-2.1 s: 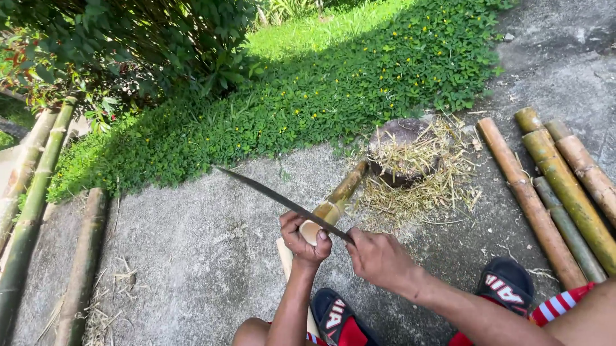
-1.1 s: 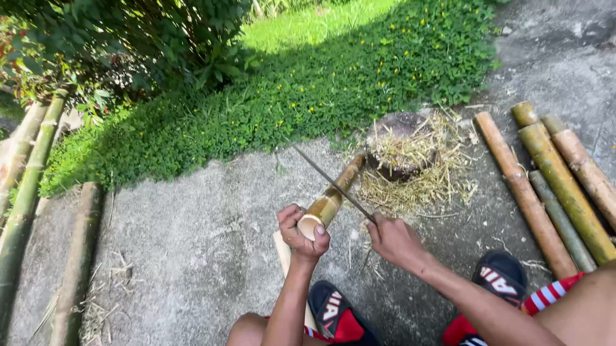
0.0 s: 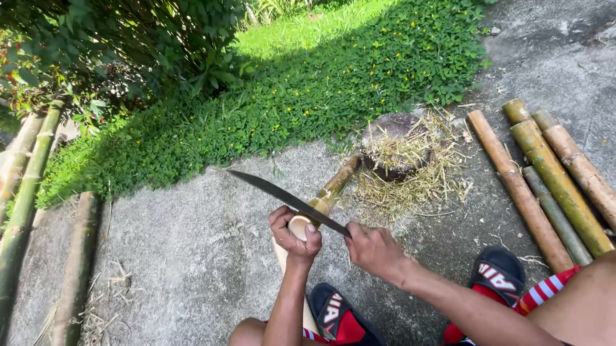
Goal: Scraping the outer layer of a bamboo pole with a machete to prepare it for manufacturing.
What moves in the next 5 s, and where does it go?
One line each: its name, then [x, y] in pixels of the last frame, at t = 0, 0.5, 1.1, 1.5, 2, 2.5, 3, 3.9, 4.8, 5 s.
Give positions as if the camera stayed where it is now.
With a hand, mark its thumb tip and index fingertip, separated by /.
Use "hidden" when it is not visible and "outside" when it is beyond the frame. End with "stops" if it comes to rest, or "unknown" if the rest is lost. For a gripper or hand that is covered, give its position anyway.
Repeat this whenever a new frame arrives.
machete: [303, 208] [312, 203] [307, 213] [311, 198] [301, 209] [302, 206] [300, 206] [317, 196] [308, 199] [326, 191]
left hand: [312, 225]/[290, 216] [307, 220]/[289, 211] [314, 224]/[292, 218] [307, 221]/[289, 215] [307, 220]/[288, 215] [301, 220]/[284, 215] [304, 216]/[288, 211] [301, 220]/[285, 216] [295, 213]/[280, 210] [295, 214]/[280, 212]
right hand: [350, 236]/[352, 232] [354, 232]/[354, 233] [345, 246]/[350, 245] [349, 231]/[352, 225] [341, 242]/[344, 242] [339, 237]/[343, 235] [338, 239]/[340, 234] [347, 224]/[349, 224] [345, 227]/[347, 226] [353, 219]/[356, 214]

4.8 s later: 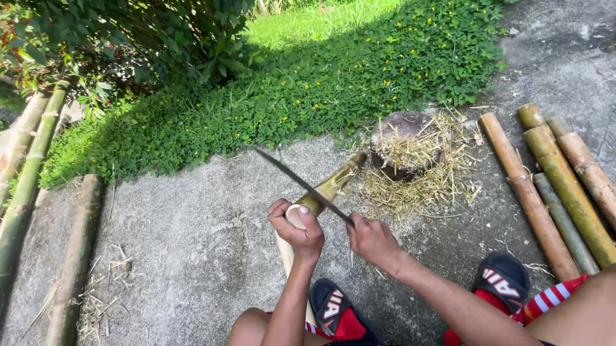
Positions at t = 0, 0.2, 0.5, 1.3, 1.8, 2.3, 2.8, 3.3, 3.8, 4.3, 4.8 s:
machete: [316, 195] [333, 188] [334, 187] [342, 185] [327, 187] [321, 197] [331, 194] [346, 186] [312, 205] [323, 196] [323, 192]
short yellow-green bamboo pole: [328, 188] [327, 191] [329, 191] [328, 192] [333, 186] [341, 191] stops
left hand: [304, 208]/[289, 205] [304, 210]/[289, 206] [305, 212]/[289, 206] [306, 215]/[292, 208] [305, 212]/[305, 197] [317, 219]/[311, 207] [311, 221]/[304, 210] [315, 222]/[310, 211] stops
right hand: [352, 225]/[353, 225] [360, 218]/[362, 213] [359, 213]/[361, 217] [367, 212]/[370, 216] [358, 228]/[361, 236] [355, 235]/[359, 236] [369, 224]/[371, 229] [378, 218]/[380, 221] [358, 241]/[363, 236] [361, 233]/[367, 233] [365, 232]/[369, 230]

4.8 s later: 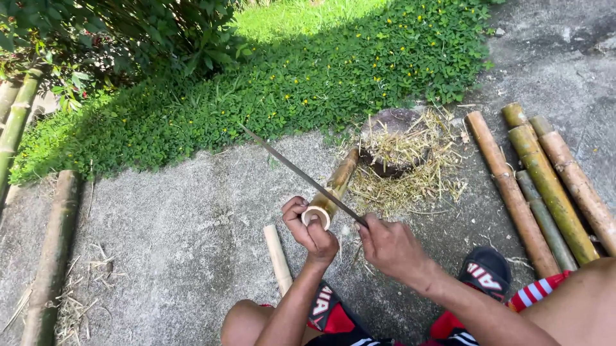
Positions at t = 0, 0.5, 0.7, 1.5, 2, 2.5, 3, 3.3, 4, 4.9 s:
machete: [320, 188] [319, 184] [322, 200] [317, 203] [312, 212] [343, 185] [311, 202] [305, 208] [331, 189] [321, 191]
short yellow-green bamboo pole: [335, 188] [331, 187] [331, 188] [329, 189] [326, 193] [329, 193] [326, 187] [325, 189] [323, 190] [320, 190]
left hand: [313, 219]/[306, 209] [307, 214]/[301, 202] [305, 211]/[298, 200] [301, 215]/[296, 205] [296, 218]/[292, 209] [298, 220]/[291, 209] [295, 217]/[287, 207] [293, 218]/[285, 207] [290, 214]/[284, 205] [286, 215]/[279, 206]
right hand: [361, 229]/[365, 226] [358, 230]/[361, 233] [363, 240]/[366, 236] [366, 236]/[367, 232] [363, 241]/[364, 232] [383, 219]/[383, 218] [355, 237]/[354, 229] [357, 239]/[355, 234] [367, 223]/[367, 224] [359, 224]/[360, 219]

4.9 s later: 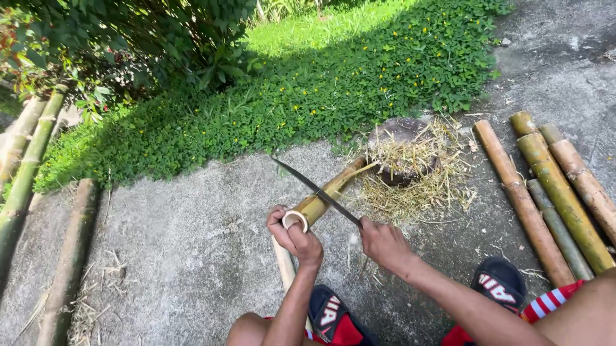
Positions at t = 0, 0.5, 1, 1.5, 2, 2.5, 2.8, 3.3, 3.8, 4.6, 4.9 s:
machete: [325, 197] [330, 189] [343, 181] [390, 201] [326, 215] [334, 198] [314, 212] [318, 212] [324, 189] [326, 174] [401, 191]
short yellow-green bamboo pole: [324, 195] [323, 192] [323, 187] [323, 190] [333, 196] [336, 197] [338, 194] [340, 195] [345, 188] [338, 197] [329, 195]
left hand: [291, 221]/[284, 212] [286, 218]/[278, 210] [283, 213]/[278, 205] [286, 206]/[280, 202] [302, 215]/[298, 210] [308, 222]/[304, 218] [311, 223]/[307, 218] [312, 222]/[309, 219] [323, 213]/[318, 184] [328, 214]/[325, 182] [306, 207]/[301, 199]
right hand: [364, 229]/[365, 224] [361, 226]/[364, 236] [371, 209]/[370, 213] [403, 234]/[401, 233] [364, 256]/[363, 259] [366, 241]/[368, 243] [361, 248]/[361, 242] [362, 235]/[364, 236] [364, 206]/[364, 197] [366, 191]/[363, 181] [405, 224]/[398, 222]

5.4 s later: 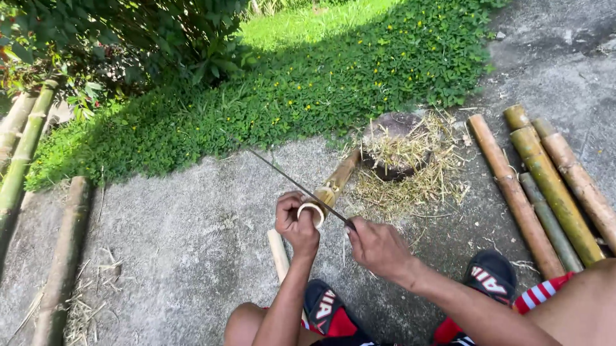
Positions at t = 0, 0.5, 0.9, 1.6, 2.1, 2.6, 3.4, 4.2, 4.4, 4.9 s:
machete: [313, 197] [308, 192] [297, 197] [322, 193] [342, 180] [315, 207] [322, 201] [323, 195] [311, 203] [307, 208]
left hand: [303, 208]/[300, 205] [303, 210]/[301, 207] [301, 208]/[299, 203] [296, 203]/[294, 198] [297, 202]/[296, 200] [295, 207]/[294, 204] [289, 206]/[288, 203] stops
right hand: [350, 229]/[352, 228] [351, 224]/[356, 228] [349, 231]/[351, 228] [360, 230]/[362, 225] [382, 212]/[380, 217] [365, 239]/[365, 236] [366, 231]/[371, 231] [365, 227]/[367, 227] [363, 234]/[364, 240] [357, 242]/[358, 242]

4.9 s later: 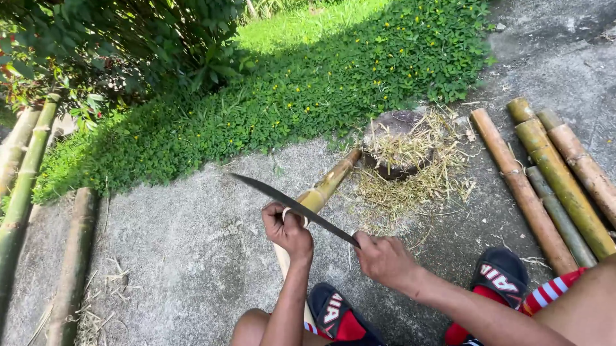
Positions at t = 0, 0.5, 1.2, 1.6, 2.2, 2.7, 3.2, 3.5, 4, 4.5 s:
machete: [308, 213] [315, 211] [311, 205] [306, 210] [346, 184] [324, 196] [336, 185] [306, 208] [328, 188] [332, 184]
right hand: [360, 245]/[362, 244] [364, 241]/[367, 246] [363, 237]/[364, 236] [362, 234]/[362, 231] [388, 216]/[386, 221] [366, 231]/[367, 232] [374, 218]/[374, 223] [355, 240]/[357, 241] [367, 219]/[367, 228] [368, 218]/[370, 219]

